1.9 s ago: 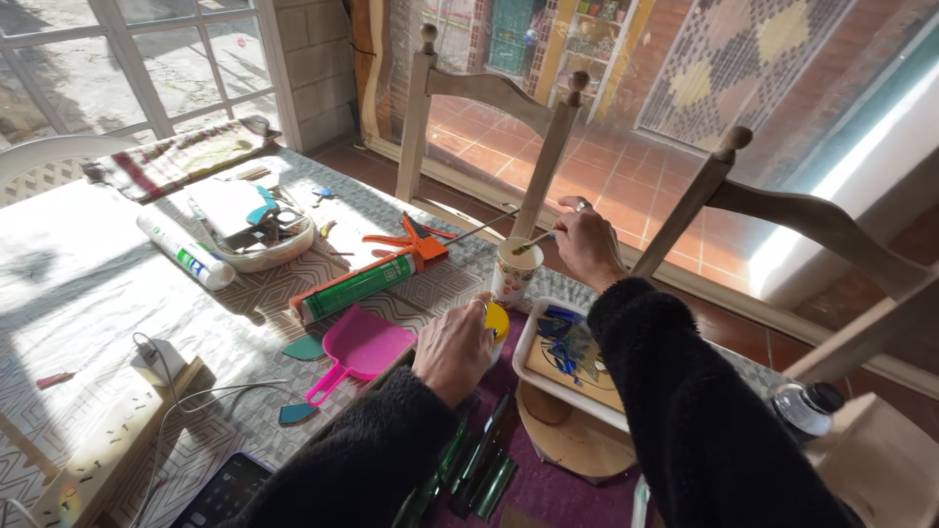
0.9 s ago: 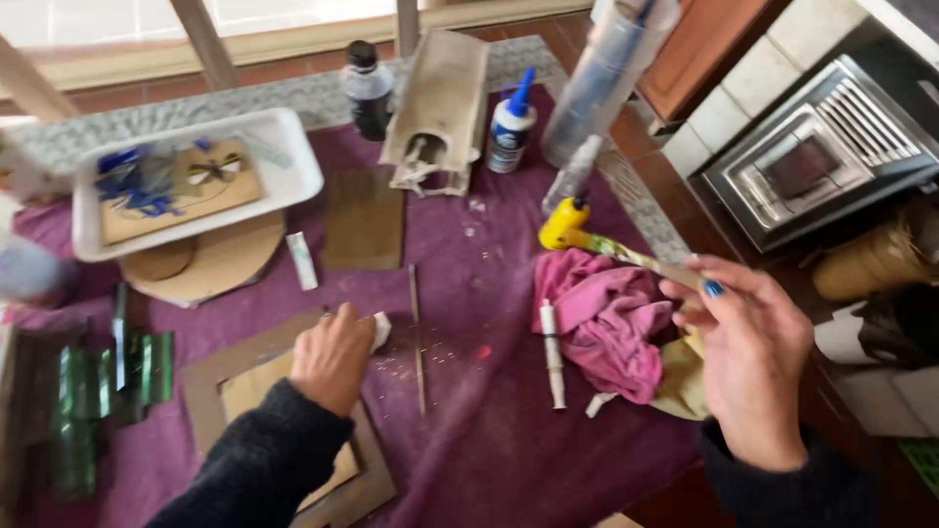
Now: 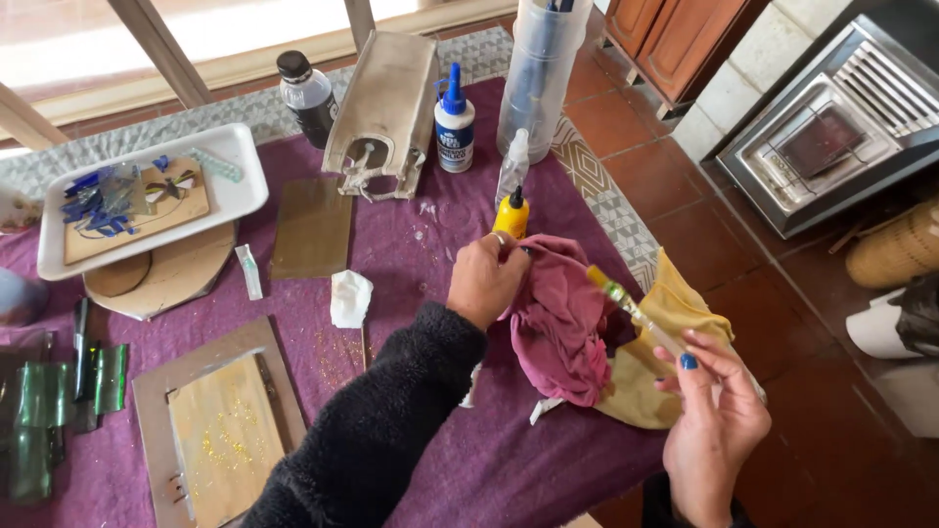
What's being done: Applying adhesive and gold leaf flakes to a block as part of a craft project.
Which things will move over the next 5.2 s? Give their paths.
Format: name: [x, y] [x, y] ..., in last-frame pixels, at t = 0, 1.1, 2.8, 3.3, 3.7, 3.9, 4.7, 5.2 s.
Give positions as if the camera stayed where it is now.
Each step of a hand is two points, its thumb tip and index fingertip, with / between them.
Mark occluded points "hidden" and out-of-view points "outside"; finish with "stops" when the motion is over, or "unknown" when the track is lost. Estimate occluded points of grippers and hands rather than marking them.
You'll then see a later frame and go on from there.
small flat paintbrush: [656, 333] hidden hidden hidden hidden [633, 317] [615, 314] [619, 299]
pink rag: [560, 323] [559, 314] [571, 301] [559, 313] [552, 334] [555, 354] [549, 310] [564, 320]
left hand: [524, 254]/[516, 254] [570, 307]/[572, 300] [611, 309]/[612, 296] [588, 335]/[596, 336] [567, 337]/[569, 326] [559, 330]/[564, 324] [528, 294]/[539, 264] [554, 315]/[567, 317]

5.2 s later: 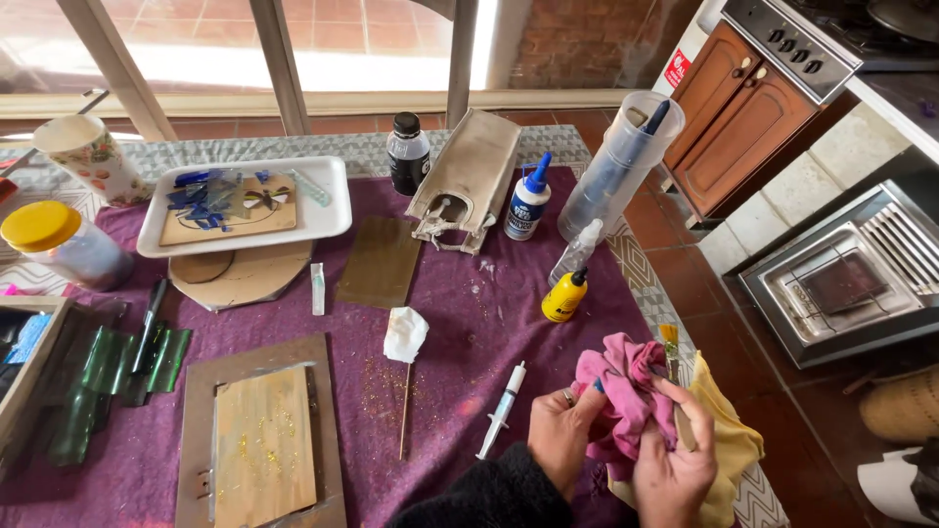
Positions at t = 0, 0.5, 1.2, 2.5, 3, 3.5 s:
small flat paintbrush: [676, 384] [686, 403] [678, 427] [685, 410] [638, 367] [621, 371]
pink rag: [624, 393] [612, 398] [626, 393] [613, 395] [604, 419] [595, 467]
left hand: [602, 388]/[611, 393] [584, 374]/[597, 367] [615, 365]/[620, 343] [599, 364]/[610, 352] [597, 454]/[588, 397] [595, 453]/[595, 452]
right hand: [643, 408]/[667, 384] [634, 430]/[670, 402] [698, 427]/[686, 414] [725, 417]/[724, 407] [656, 392]/[654, 369] [621, 443]/[619, 397]

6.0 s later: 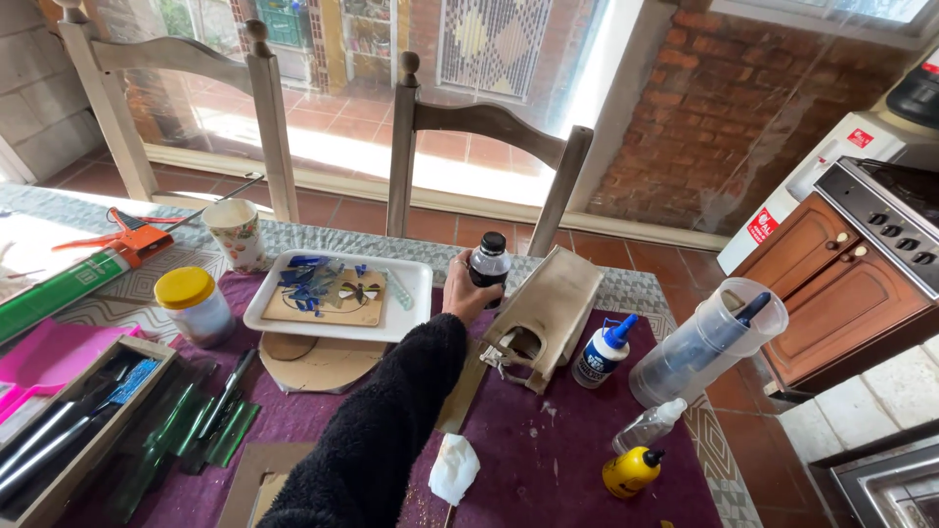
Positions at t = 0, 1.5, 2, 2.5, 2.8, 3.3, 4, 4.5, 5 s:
clear bottle with black cap and label: [489, 270] hidden hidden hidden outside outside outside outside outside

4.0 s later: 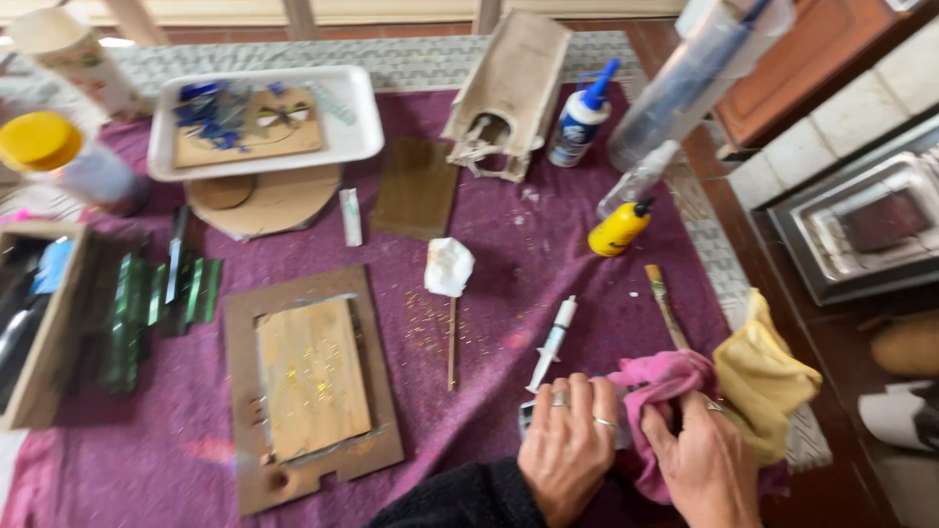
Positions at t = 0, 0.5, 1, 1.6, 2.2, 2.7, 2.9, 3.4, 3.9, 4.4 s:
pink rag: [663, 403] [669, 403] [679, 402] [665, 384] [638, 361] [648, 377] [649, 352] stops
clear bottle with black cap and label: [609, 418] [566, 432] [566, 437] [616, 434] [590, 423] [590, 426] [585, 419] [609, 419] [597, 415] [600, 411]
left hand: [601, 419]/[593, 376] [620, 424]/[606, 393] [610, 414]/[592, 394] [605, 440]/[595, 387] [582, 463]/[595, 378] [623, 459]/[605, 393] [617, 450]/[581, 372] [599, 412]/[602, 368] [605, 437]/[592, 369] [580, 386]/[574, 372]
right hand: [646, 405]/[668, 395] [655, 392]/[653, 401] [673, 405]/[667, 390] [668, 420]/[664, 409] [624, 421]/[627, 411] [682, 387]/[700, 410] [685, 391]/[721, 376] [615, 400]/[654, 404] [607, 385]/[637, 390] [617, 384]/[635, 376]

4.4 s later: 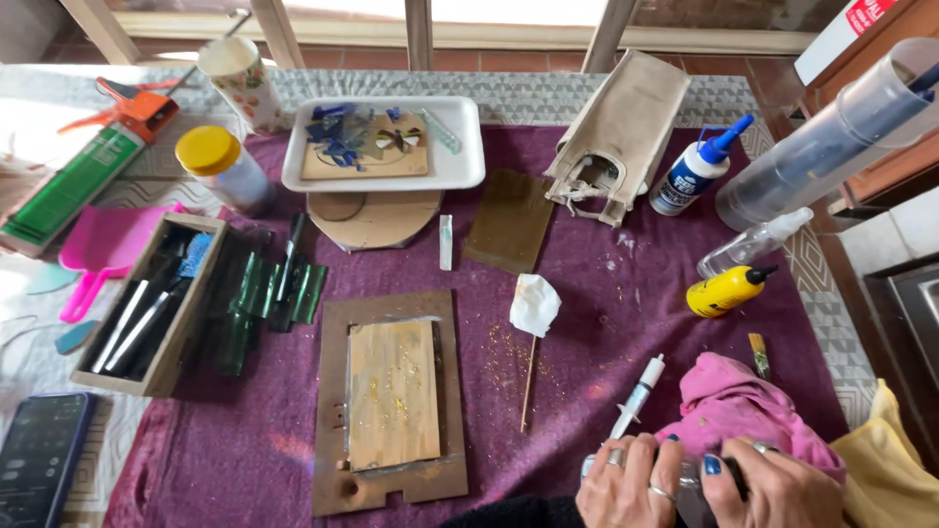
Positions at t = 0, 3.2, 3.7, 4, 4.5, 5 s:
clear bottle with black cap and label: [687, 484] hidden hidden hidden [643, 374] [639, 306]

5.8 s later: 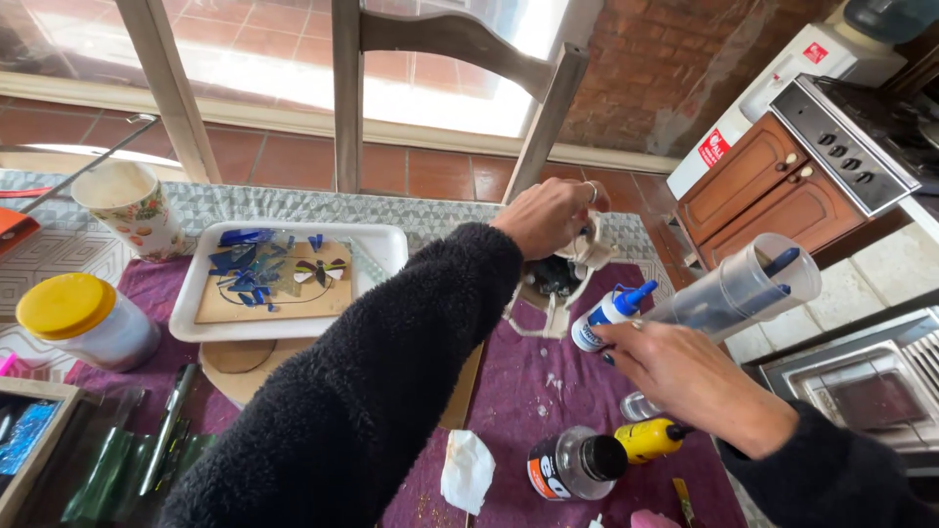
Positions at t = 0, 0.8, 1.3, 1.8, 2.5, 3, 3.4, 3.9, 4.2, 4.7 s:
beige canvas bag: [560, 271] [543, 256] [547, 251] [550, 239] [548, 239] [545, 232] [547, 230] [556, 232] [554, 235] [549, 234]
left hand: [581, 211]/[602, 201] [572, 271]/[595, 257] [521, 281]/[514, 219] [536, 268]/[522, 241] [510, 253]/[512, 253] [516, 259]/[520, 254] [524, 261]/[524, 250] stops
right hand: [613, 353]/[595, 326] [542, 331]/[528, 314] [565, 291]/[553, 283] [588, 260]/[585, 258] [585, 254]/[584, 253] [585, 249]/[582, 247] [561, 258]/[569, 252] [559, 268]/[559, 267] [548, 274]/[548, 271] [547, 267]/[542, 260]

